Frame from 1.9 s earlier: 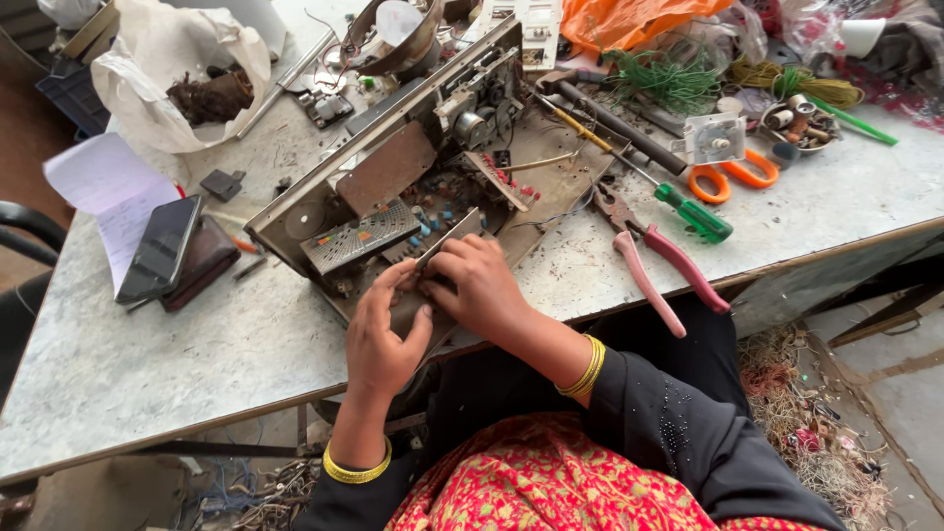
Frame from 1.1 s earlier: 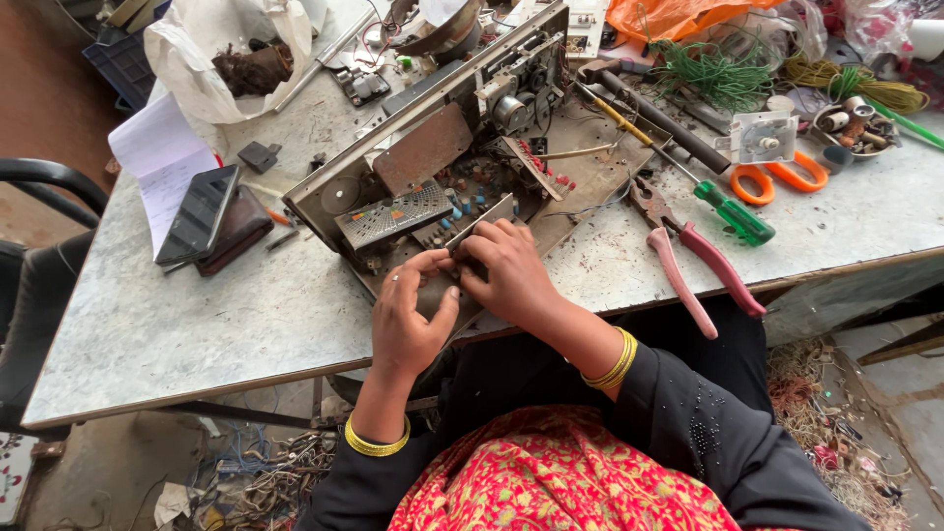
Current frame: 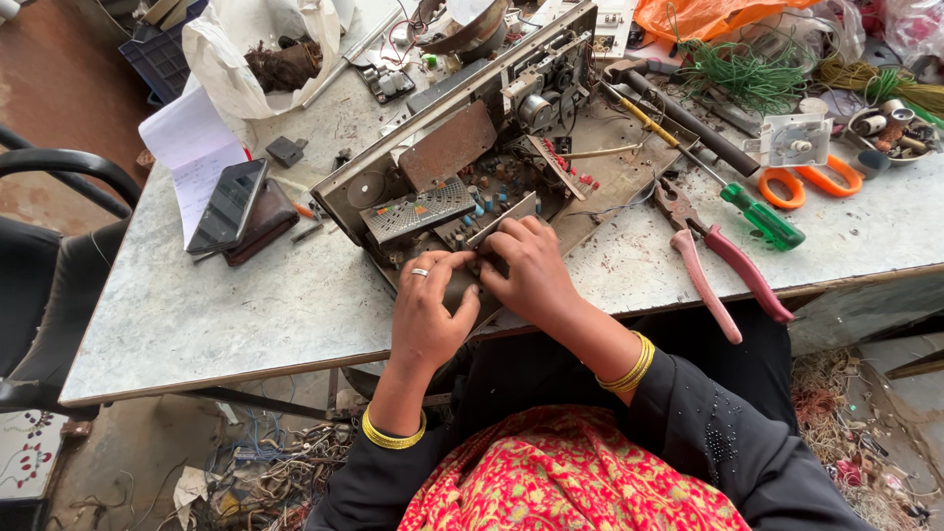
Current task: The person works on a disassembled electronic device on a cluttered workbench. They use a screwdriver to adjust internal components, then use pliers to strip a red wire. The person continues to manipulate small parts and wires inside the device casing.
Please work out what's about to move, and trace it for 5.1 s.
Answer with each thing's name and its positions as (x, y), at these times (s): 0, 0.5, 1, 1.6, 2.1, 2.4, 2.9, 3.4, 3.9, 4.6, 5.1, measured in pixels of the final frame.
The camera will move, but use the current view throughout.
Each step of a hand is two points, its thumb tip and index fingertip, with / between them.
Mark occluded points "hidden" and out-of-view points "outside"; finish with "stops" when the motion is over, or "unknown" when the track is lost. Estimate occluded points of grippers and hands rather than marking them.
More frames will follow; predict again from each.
right hand: (482, 270)/(492, 257) (478, 266)/(487, 255) (478, 264)/(481, 247) (482, 267)/(478, 246) (479, 267)/(478, 245) (485, 265)/(483, 241) (499, 255)/(497, 233) stops

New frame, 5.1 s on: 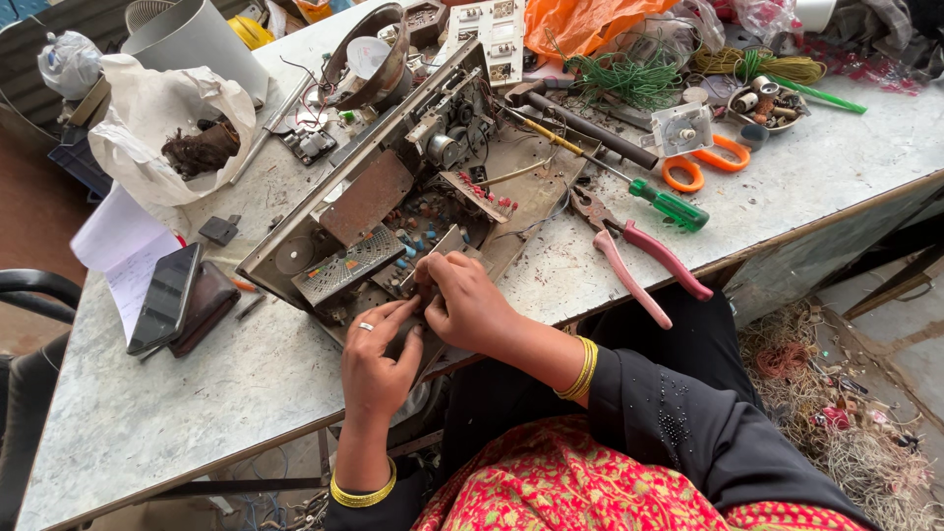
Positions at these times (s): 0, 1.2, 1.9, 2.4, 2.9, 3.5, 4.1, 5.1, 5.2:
left hand: (415, 329)/(415, 300) (414, 328)/(414, 299) (413, 330)/(413, 300) (413, 330)/(413, 301) (412, 329)/(411, 299) (410, 335)/(403, 305) (406, 326)/(400, 294) (392, 330)/(392, 306) (392, 329)/(389, 307)
right hand: (436, 303)/(421, 278) (436, 300)/(424, 275) (435, 300)/(420, 278) (435, 301)/(422, 279) (433, 300)/(420, 278) (431, 300)/(424, 277) (429, 306)/(419, 284) (439, 326)/(426, 296) (438, 326)/(425, 297)

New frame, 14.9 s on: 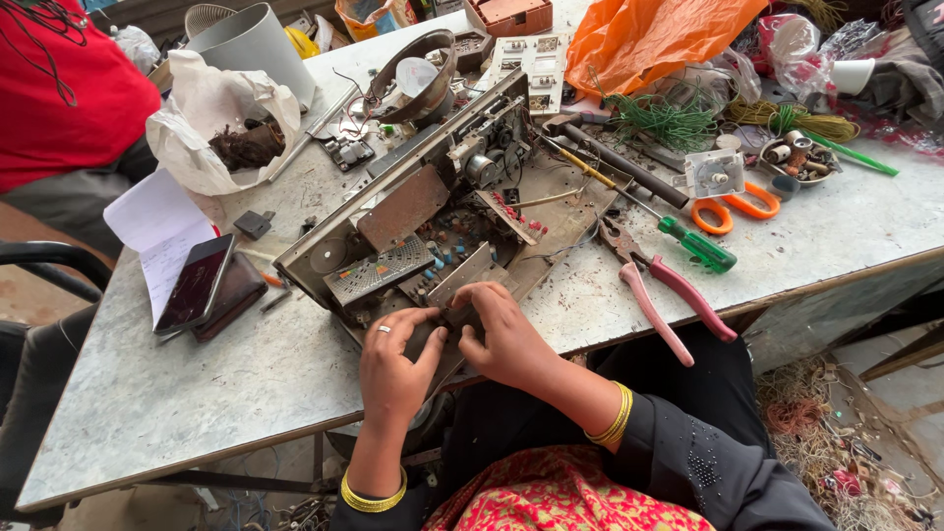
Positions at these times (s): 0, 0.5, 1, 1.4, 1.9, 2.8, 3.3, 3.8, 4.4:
right hand: (468, 331)/(462, 303) (465, 331)/(460, 305) (443, 320)/(444, 295) (445, 318)/(441, 306) (440, 317)/(440, 306) (446, 315)/(448, 303) (440, 321)/(444, 305) (450, 318)/(449, 305) (449, 319)/(449, 307)

